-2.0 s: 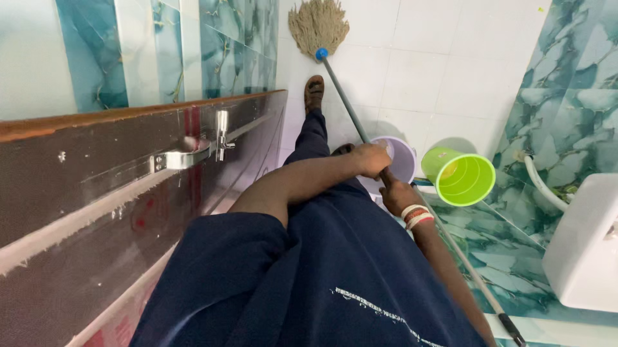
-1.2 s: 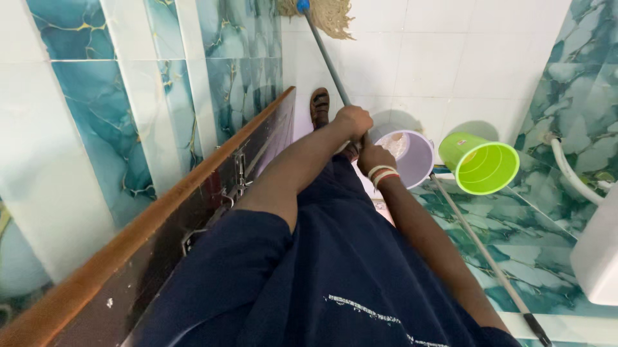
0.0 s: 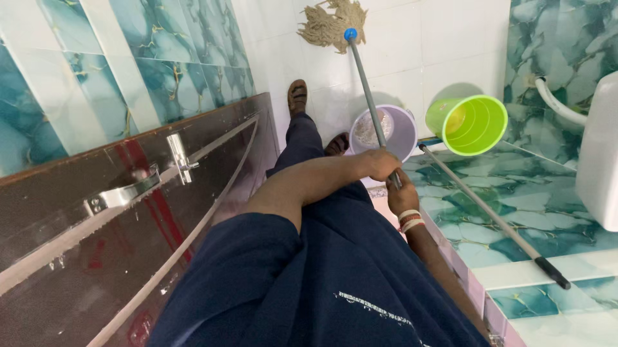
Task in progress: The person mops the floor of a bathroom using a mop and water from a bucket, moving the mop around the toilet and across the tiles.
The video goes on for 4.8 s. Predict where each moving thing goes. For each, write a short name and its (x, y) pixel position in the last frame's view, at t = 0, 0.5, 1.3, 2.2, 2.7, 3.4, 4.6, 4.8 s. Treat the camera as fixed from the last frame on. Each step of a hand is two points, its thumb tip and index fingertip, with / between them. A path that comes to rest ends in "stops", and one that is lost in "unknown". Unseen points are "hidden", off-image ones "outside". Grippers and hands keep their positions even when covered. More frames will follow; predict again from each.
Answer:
string mop with grey handle and blue socket: (364, 83) outside outside (381, 69) outside outside outside outside
left hand: (388, 179)/(394, 171) (355, 76)/(364, 61) (360, 91)/(383, 69) (360, 149)/(379, 144) (375, 22)/(401, 15) (366, 88)/(394, 83) outside outside
right hand: (388, 180)/(398, 168) (356, 73)/(366, 58) (374, 84)/(376, 57) (371, 157)/(381, 147) (386, 12)/(400, 2) (382, 104)/(397, 88) outside outside

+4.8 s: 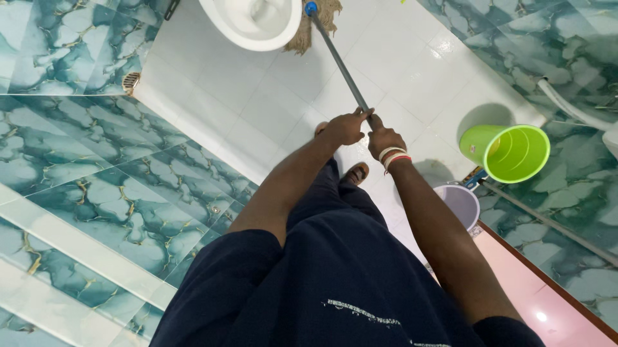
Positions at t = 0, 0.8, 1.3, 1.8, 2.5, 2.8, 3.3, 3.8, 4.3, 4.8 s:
string mop with grey handle and blue socket: (337, 58) (364, 125) (321, 13) outside (348, 33) outside outside outside (361, 64) outside
left hand: (360, 135)/(372, 105) (396, 194)/(403, 186) (354, 102)/(358, 90) (342, 58)/(346, 38) (404, 125)/(402, 105) (374, 77)/(374, 60) outside (357, 70)/(373, 39) (387, 152)/(405, 136) (358, 66)/(373, 52)
right hand: (371, 134)/(375, 115) (401, 199)/(403, 188) (354, 106)/(359, 89) (343, 52)/(345, 32) (403, 118)/(403, 103) (371, 74)/(374, 58) outside (370, 59)/(373, 39) (402, 151)/(408, 136) (366, 67)/(372, 55)

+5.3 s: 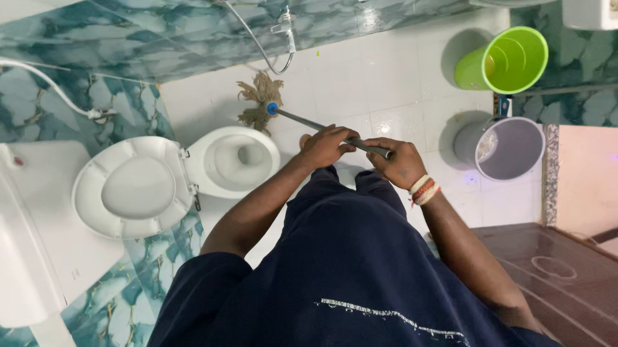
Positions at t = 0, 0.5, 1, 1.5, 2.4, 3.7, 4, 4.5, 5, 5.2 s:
string mop with grey handle and blue socket: (307, 122) (444, 171) outside outside outside outside outside outside outside outside
left hand: (355, 148)/(356, 136) (448, 180)/(454, 168) (591, 249)/(615, 239) outside outside outside outside outside outside outside
right hand: (370, 155)/(366, 144) (463, 183)/(469, 181) outside outside outside outside outside outside outside outside

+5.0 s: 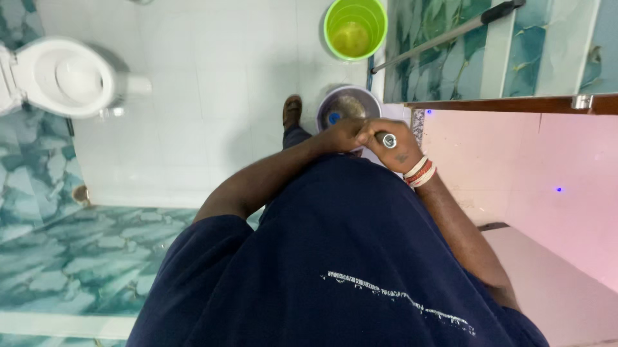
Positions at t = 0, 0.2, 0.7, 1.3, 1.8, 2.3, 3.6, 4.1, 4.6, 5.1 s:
string mop with grey handle and blue socket: (355, 127) (370, 140) (419, 210) (404, 219) (409, 219) (408, 220) (99, 227) (169, 182) (158, 171) (17, 181)
left hand: (368, 140)/(374, 133) (388, 148)/(389, 139) (450, 195)/(457, 174) (444, 200)/(447, 177) (456, 199)/(457, 178) (458, 200)/(459, 174) (177, 167)/(153, 148) (212, 167)/(206, 161) (196, 159)/(179, 158) (54, 168)/(44, 170)
right hand: (358, 144)/(364, 145) (380, 154)/(384, 152) (494, 302)/(492, 270) (457, 298)/(470, 281) (490, 289)/(478, 265) (476, 281)/(472, 262) (64, 276)/(94, 254) (191, 201)/(183, 194) (185, 186)/(182, 173) outside/(2, 187)

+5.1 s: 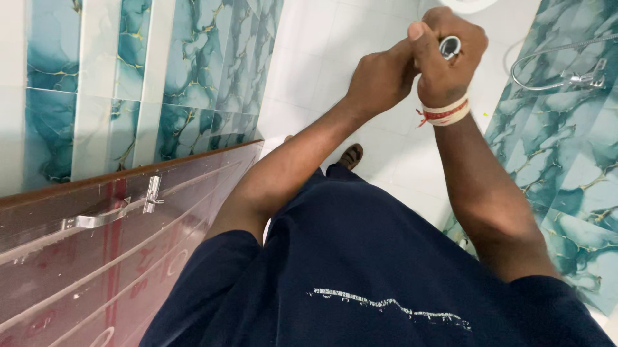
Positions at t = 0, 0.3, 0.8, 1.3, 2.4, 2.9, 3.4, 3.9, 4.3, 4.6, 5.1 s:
string mop with grey handle and blue socket: (425, 46) (377, 38) (322, 27) (323, 22) outside (309, 22) outside outside outside (304, 37) outside
left hand: (416, 62)/(419, 49) (397, 87)/(404, 63) (332, 87)/(334, 70) (312, 73)/(315, 72) (318, 38)/(313, 12) (300, 83)/(291, 67) outside outside (318, 69)/(311, 63) (302, 102)/(302, 99) (322, 44)/(312, 37)
right hand: (413, 29)/(429, 57) (376, 83)/(396, 96) (325, 75)/(328, 72) (316, 70)/(315, 66) (313, 12)/(327, 14) (295, 82)/(310, 79) (323, 4)/outside outside (307, 65)/(325, 55) (293, 103)/(305, 93) (311, 36)/(322, 24)

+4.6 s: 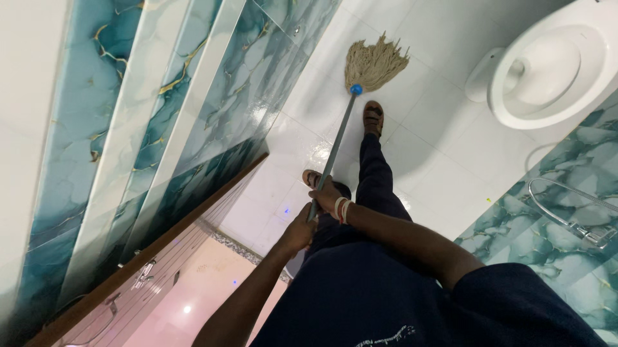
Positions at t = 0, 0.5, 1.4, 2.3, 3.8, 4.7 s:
string mop with grey handle and blue socket: (341, 133) (372, 49) (367, 69) (372, 21) (401, 71) (413, 78)
left hand: (318, 219)/(320, 205) (357, 144)/(350, 127) (336, 170)/(329, 151) (340, 108)/(335, 91) (336, 150)/(336, 120) (336, 160)/(339, 133)
right hand: (310, 192)/(325, 176) (349, 119)/(365, 104) (332, 140)/(356, 124) (339, 86)/(357, 78) (350, 117)/(364, 119) (357, 122)/(379, 115)

